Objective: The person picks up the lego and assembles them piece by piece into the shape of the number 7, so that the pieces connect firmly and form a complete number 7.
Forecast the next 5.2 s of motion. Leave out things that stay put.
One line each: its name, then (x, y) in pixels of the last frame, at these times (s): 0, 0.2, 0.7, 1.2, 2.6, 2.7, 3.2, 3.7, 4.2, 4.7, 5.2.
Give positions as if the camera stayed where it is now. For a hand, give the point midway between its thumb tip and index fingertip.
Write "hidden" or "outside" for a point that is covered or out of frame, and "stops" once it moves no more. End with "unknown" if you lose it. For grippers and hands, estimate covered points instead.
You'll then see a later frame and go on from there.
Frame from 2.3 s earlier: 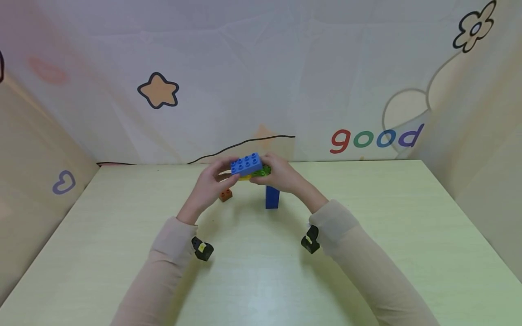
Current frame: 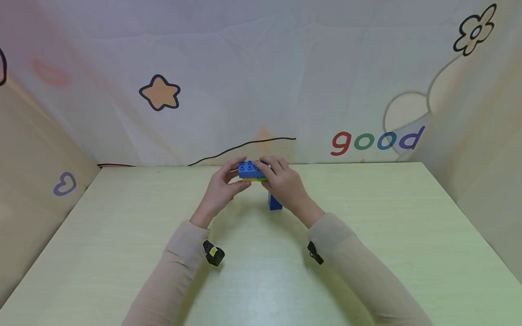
left hand: (252, 169) (253, 170) (254, 173) (257, 174) (257, 174) (257, 174) (257, 175) (248, 171) (225, 171) (231, 185) (231, 191)
right hand: (260, 171) (260, 171) (261, 171) (265, 172) (265, 173) (266, 173) (282, 173) (283, 176) stops

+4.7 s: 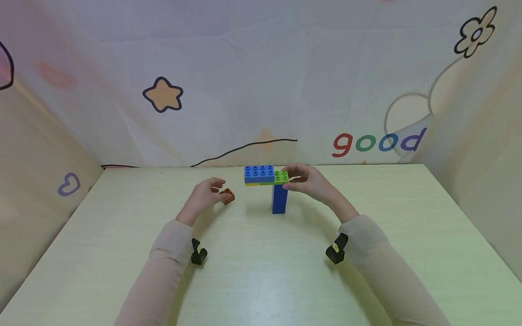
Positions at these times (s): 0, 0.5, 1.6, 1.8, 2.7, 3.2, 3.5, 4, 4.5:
small orange-brown lego brick: (228, 197) (226, 194) (232, 157) (235, 152) (278, 165) (283, 171) stops
left hand: (233, 187) (233, 192) (235, 156) (239, 153) (278, 167) (284, 173) (284, 174) (284, 174) (281, 176)

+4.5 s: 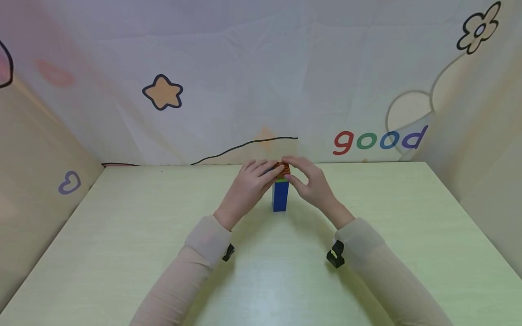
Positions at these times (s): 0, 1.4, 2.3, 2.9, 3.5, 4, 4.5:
light blue 2x4 lego brick: hidden hidden (261, 172) (261, 170) (263, 173) (263, 182) (261, 187)
small orange-brown lego brick: (283, 170) (284, 174) (282, 170) (283, 169) (283, 172) (281, 181) (279, 185)
dark blue lego column with green and yellow plates: (281, 194) (280, 194) (281, 194) (280, 195) (284, 204) (284, 213) (283, 216)
left hand: (281, 174) (281, 174) (256, 173) (254, 169) (256, 170) (255, 179) (254, 185)
right hand: (285, 168) (285, 175) (287, 169) (287, 168) (288, 168) (288, 180) (285, 185)

